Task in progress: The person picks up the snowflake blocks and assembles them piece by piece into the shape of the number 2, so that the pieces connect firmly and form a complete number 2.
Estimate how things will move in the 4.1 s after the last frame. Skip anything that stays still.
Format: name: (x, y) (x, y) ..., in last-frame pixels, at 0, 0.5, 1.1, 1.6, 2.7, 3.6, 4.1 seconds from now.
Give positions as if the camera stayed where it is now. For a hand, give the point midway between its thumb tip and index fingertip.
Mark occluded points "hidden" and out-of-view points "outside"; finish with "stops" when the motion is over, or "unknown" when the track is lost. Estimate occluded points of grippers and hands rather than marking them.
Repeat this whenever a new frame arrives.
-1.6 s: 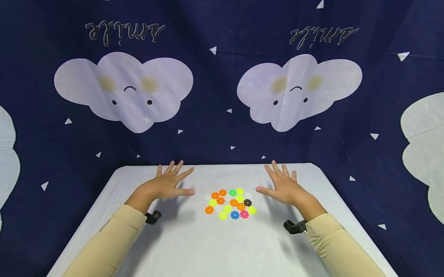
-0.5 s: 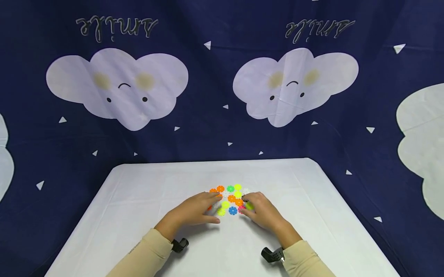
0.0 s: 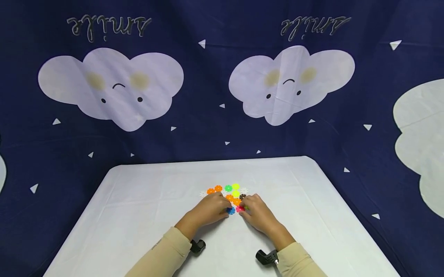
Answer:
blue snowflake block: (232, 211) (232, 211) (230, 209) (230, 204) (228, 201) (217, 188) (215, 186)
pink snowflake block: (240, 209) (241, 209) (239, 206) (237, 204) (236, 202) (224, 191) (221, 190)
left hand: (231, 214) (233, 211) (232, 211) (231, 205) (231, 202) (222, 189) (221, 189)
right hand: (240, 211) (240, 208) (239, 207) (239, 206) (236, 201) (247, 200) (248, 202)

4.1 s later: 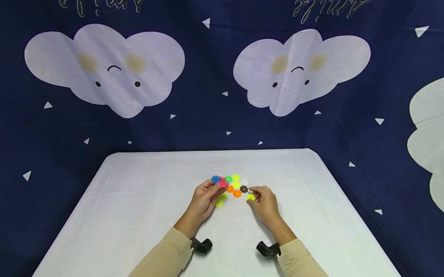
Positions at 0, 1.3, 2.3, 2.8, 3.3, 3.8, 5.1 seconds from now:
blue snowflake block: (216, 179) (223, 188) (224, 187) (223, 188) (218, 182) stops
pink snowflake block: (223, 183) (230, 192) (231, 191) (230, 191) (225, 186) stops
yellow snowflake block: (250, 198) (237, 195) (237, 195) (236, 194) (231, 189) (231, 189) (229, 185)
black snowflake block: (244, 189) (244, 189) (244, 189) (244, 189) (244, 189) (244, 188) (233, 190)
left hand: (222, 182) (230, 192) (231, 192) (230, 191) (225, 185) stops
right hand: (249, 196) (236, 196) (237, 196) (237, 196) (250, 193) (245, 188) (234, 193)

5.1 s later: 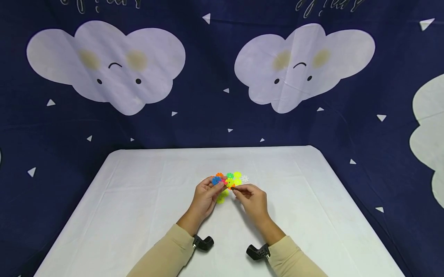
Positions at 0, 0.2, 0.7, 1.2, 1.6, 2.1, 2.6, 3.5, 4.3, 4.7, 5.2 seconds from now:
blue snowflake block: (216, 181) (217, 182) (217, 183) (216, 183) (215, 184) (214, 180) (208, 177) stops
pink snowflake block: (224, 181) (225, 182) (224, 182) (222, 184) (222, 184) (221, 182) (215, 178) stops
yellow snowflake block: (230, 182) (230, 183) (230, 184) (229, 185) (228, 186) (226, 183) (222, 180) stops

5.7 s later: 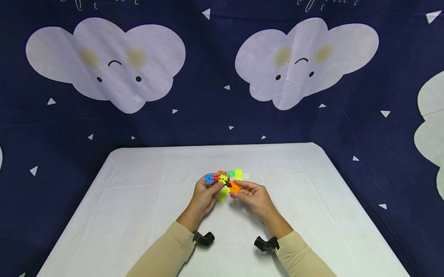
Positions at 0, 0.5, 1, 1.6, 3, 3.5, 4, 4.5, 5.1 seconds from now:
blue snowflake block: (210, 178) (208, 182) (208, 183) (210, 185) (201, 191) (198, 189) (200, 191) (200, 190) (204, 192)
pink snowflake block: (216, 178) (215, 181) (216, 182) (217, 184) (207, 186) (203, 184) (204, 186) (204, 184) (207, 187)
yellow snowflake block: (223, 179) (222, 181) (222, 181) (224, 182) (212, 181) stops
black snowflake block: (229, 184) (228, 186) (228, 186) (231, 186) (220, 180) stops
orange snowflake block: (234, 189) (234, 191) (234, 192) (236, 190) (228, 183) stops

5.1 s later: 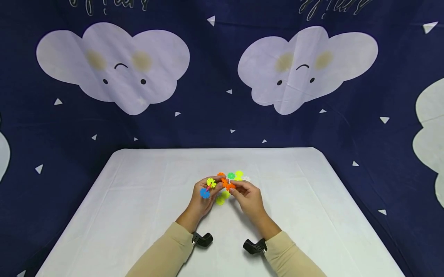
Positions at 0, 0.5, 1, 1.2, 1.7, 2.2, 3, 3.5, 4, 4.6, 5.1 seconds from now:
right hand: (230, 187) (230, 187) (231, 186) (231, 186) (230, 189) (226, 198) (228, 203) (229, 198) (233, 192) stops

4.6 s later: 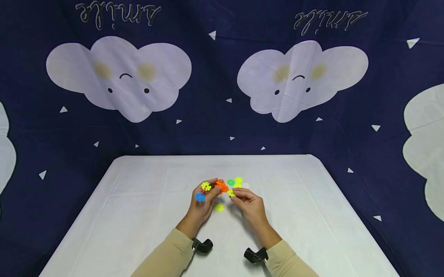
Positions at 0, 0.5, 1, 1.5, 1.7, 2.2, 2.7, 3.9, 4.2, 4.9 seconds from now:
blue snowflake block: (200, 198) (201, 198) (202, 200) (201, 197) (201, 201) (200, 207) (201, 204) (200, 205) (201, 206) (202, 210)
pink snowflake block: (203, 192) (204, 192) (205, 194) (204, 192) (205, 195) (203, 200) (203, 198) (200, 198) (201, 199) (201, 202)
orange snowflake block: (221, 185) (221, 186) (222, 187) (222, 186) (221, 187) (219, 190) (219, 188) (209, 184) stops
orange snowflake block: (225, 189) (226, 190) (227, 190) (226, 190) (226, 189) (225, 191) (224, 189) (215, 183) stops
yellow snowflake block: (231, 193) (231, 194) (231, 194) (230, 195) (231, 194) (230, 196) (229, 195) (222, 187) stops
left hand: (219, 184) (220, 186) (221, 188) (222, 187) (224, 186) (231, 192) (230, 191) (221, 183) stops
right hand: (233, 196) (233, 196) (233, 197) (232, 198) (233, 197) (231, 199) (230, 198) (220, 211) (216, 211) (224, 202)

